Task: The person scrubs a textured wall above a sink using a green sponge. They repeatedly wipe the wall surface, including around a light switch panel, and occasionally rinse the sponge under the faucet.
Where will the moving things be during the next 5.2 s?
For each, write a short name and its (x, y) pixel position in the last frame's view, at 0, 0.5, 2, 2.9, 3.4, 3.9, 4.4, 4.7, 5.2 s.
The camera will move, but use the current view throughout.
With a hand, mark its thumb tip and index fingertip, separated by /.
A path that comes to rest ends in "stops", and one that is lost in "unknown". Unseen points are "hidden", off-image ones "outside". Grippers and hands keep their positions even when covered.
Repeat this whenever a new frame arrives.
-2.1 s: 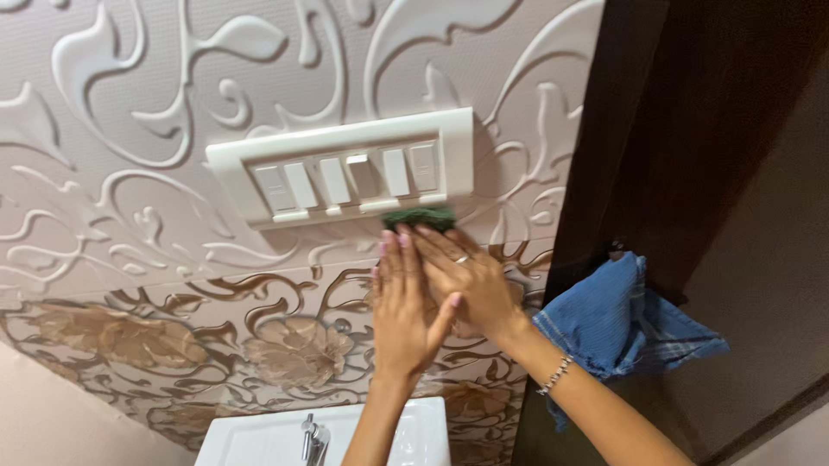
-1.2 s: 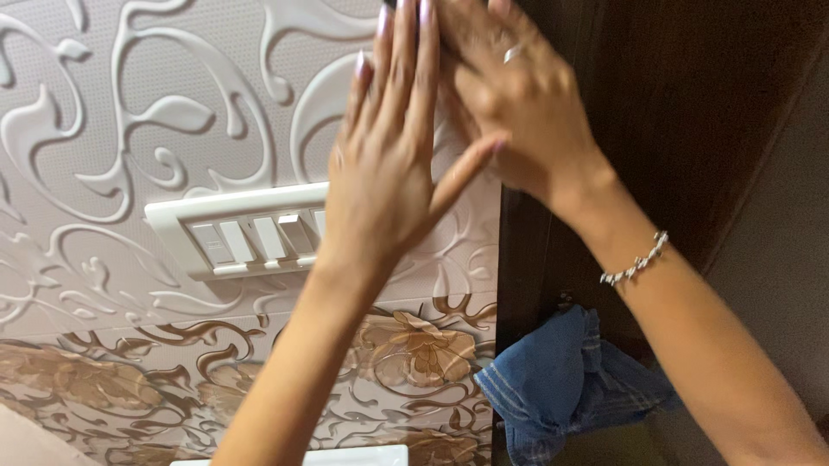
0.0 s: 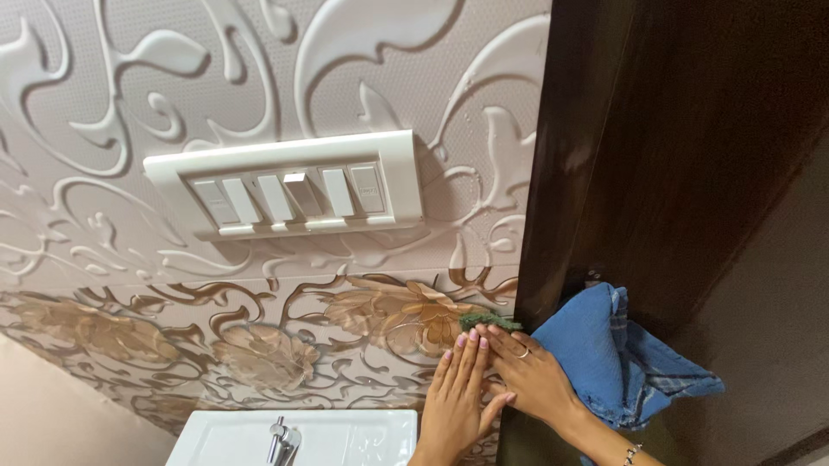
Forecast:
green scrubbing sponge: (488, 322) (430, 249) (223, 294) (128, 280) (220, 287) (393, 280) (296, 338) (259, 312) (221, 315)
left hand: (512, 394)/(479, 338) (456, 334)/(410, 273) (217, 364)/(126, 310) (200, 366)/(143, 309) (213, 363)/(143, 311) (224, 369)/(138, 316) (221, 381)/(144, 316) (220, 372)/(144, 315) (198, 371)/(159, 320)
right hand: (483, 382)/(482, 339) (427, 314)/(411, 264) (228, 343)/(198, 309) (150, 328)/(113, 292) (216, 338)/(194, 301) (356, 324)/(362, 284) (297, 388)/(282, 351) (259, 358)/(238, 325) (224, 356)/(197, 329)

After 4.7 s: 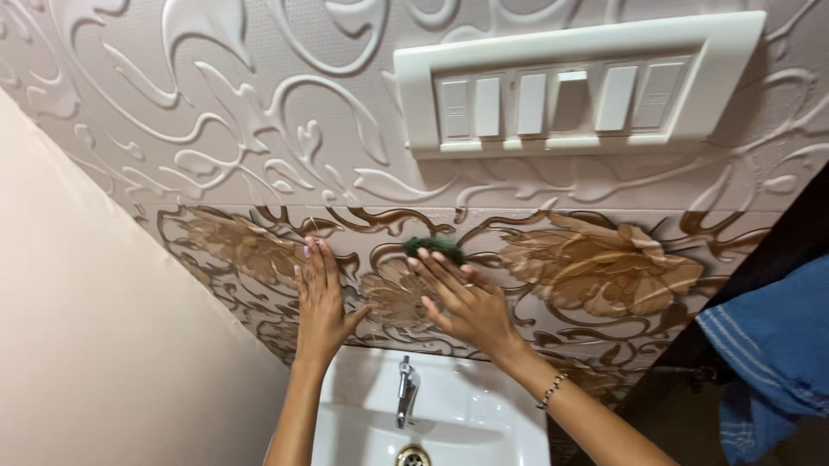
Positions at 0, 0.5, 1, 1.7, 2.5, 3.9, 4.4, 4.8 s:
green scrubbing sponge: (431, 251) (390, 250) (370, 282) (384, 294) (392, 315) (412, 290) (394, 284) (355, 290)
left hand: (374, 309)/(318, 241) (348, 306)/(321, 249) (379, 342)/(358, 283) (376, 330)/(372, 296) (379, 346)/(385, 317) (405, 326)/(400, 291) (395, 316)/(386, 283) (349, 316)/(352, 290)
right hand: (425, 299)/(415, 261) (388, 293)/(370, 261) (375, 320)/(358, 289) (398, 329)/(380, 304) (418, 345)/(399, 324) (420, 325)/(412, 297) (410, 312)/(398, 286) (385, 317)/(364, 296)

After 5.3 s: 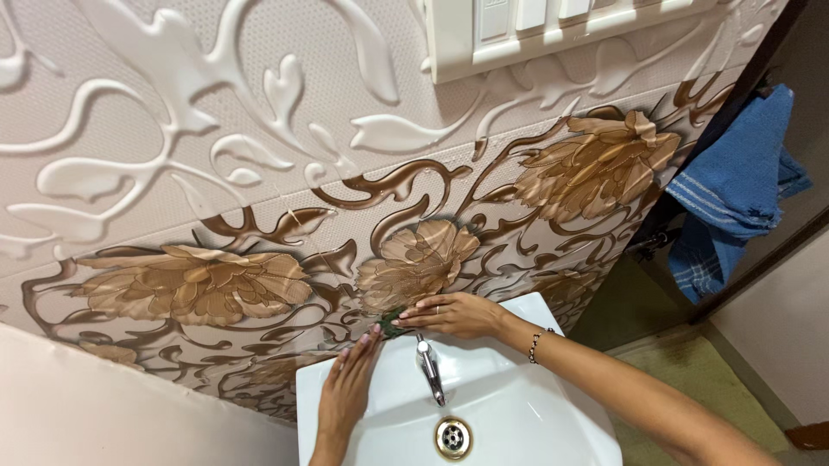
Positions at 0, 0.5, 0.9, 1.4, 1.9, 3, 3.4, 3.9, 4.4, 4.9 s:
green scrubbing sponge: (391, 324) (449, 315) (402, 329) (376, 335) (469, 300) (503, 293) (483, 263) (538, 243) (504, 271) (544, 248)
left hand: (351, 370)/(381, 337) (412, 350)/(433, 318) (367, 368)/(389, 338) (341, 384)/(360, 345) (428, 331)/(454, 307) (439, 347)/(432, 329) (430, 345)/(430, 337) (429, 351)/(433, 341) (437, 348)/(441, 341) (468, 368)/(460, 344)
right hand: (432, 335)/(402, 326) (505, 322)/(467, 311) (456, 331)/(435, 323) (427, 336)/(391, 333) (525, 306)/(488, 303) (545, 306)/(517, 299) (514, 292)/(498, 267) (554, 286)/(542, 249) (530, 312)/(514, 276) (565, 280)/(553, 251)

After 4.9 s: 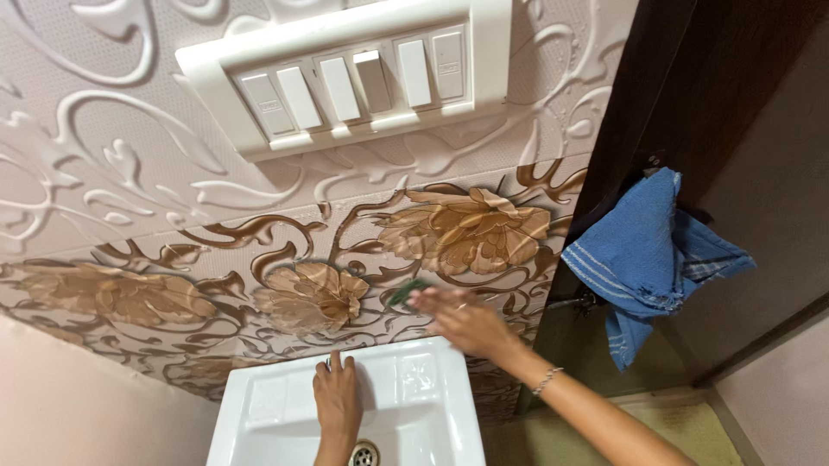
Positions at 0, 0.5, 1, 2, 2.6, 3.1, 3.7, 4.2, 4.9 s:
green scrubbing sponge: (409, 294) (479, 310) (450, 322) (523, 242) (518, 311) (473, 326) (518, 270) (524, 267) (520, 234)
left hand: (344, 389)/(344, 365) (440, 383)/(418, 355) (468, 374)/(443, 344) (464, 365)/(450, 338) (463, 366)/(452, 335) (461, 369)/(449, 340) (463, 364)/(450, 338) (457, 372)/(445, 340) (453, 369)/(442, 341)
right hand: (426, 326)/(412, 299) (505, 331)/(485, 311) (493, 331)/(458, 324) (520, 276)/(516, 247) (514, 343)/(513, 316) (479, 356)/(471, 328) (500, 311)/(513, 272) (507, 307)/(517, 269) (489, 278)/(514, 232)

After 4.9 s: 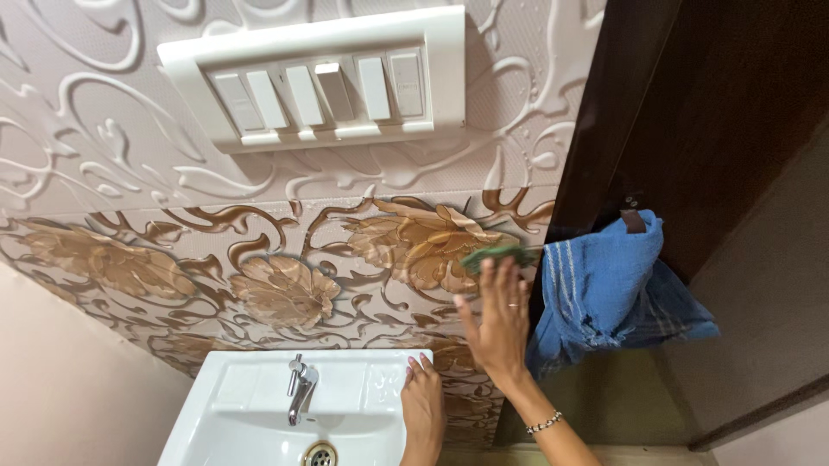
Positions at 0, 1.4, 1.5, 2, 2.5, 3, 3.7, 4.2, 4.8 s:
green scrubbing sponge: (497, 260) (312, 186) (263, 179) (301, 167) (555, 126) (413, 148) (141, 196) outside (69, 143)
left hand: (424, 385)/(418, 355) (278, 271)/(260, 215) (248, 267)/(227, 209) (295, 248)/(274, 178) (517, 239)/(519, 137) (399, 257)/(378, 163) (135, 279)/(90, 198) outside (72, 231)/(36, 144)
right hand: (460, 300)/(492, 258) (286, 228)/(294, 182) (234, 235)/(236, 186) (297, 222)/(286, 171) (495, 195)/(547, 139) (363, 215)/(390, 159) (170, 271)/(142, 208) outside (82, 217)/(56, 152)

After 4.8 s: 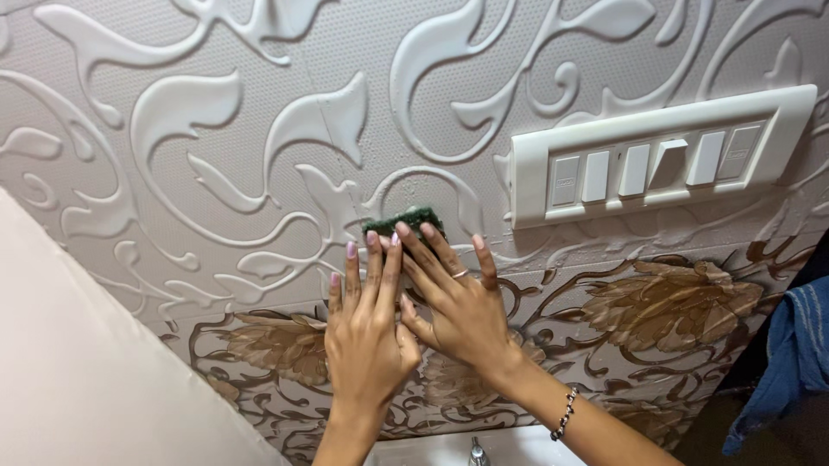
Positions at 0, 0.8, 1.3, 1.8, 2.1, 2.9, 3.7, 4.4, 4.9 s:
green scrubbing sponge: (403, 230) (376, 16) (440, 111) (476, 223) (472, 155) outside outside outside outside
left hand: (392, 313)/(387, 233) (378, 69)/outside (423, 199)/(432, 126) (454, 298)/(468, 236) (456, 233)/(463, 160) (481, 59)/outside outside outside (679, 40)/outside
right hand: (397, 299)/(394, 239) (378, 72)/outside (426, 200)/(423, 123) (446, 294)/(458, 230) (435, 230)/(457, 159) (474, 65)/outside outside outside (687, 24)/outside

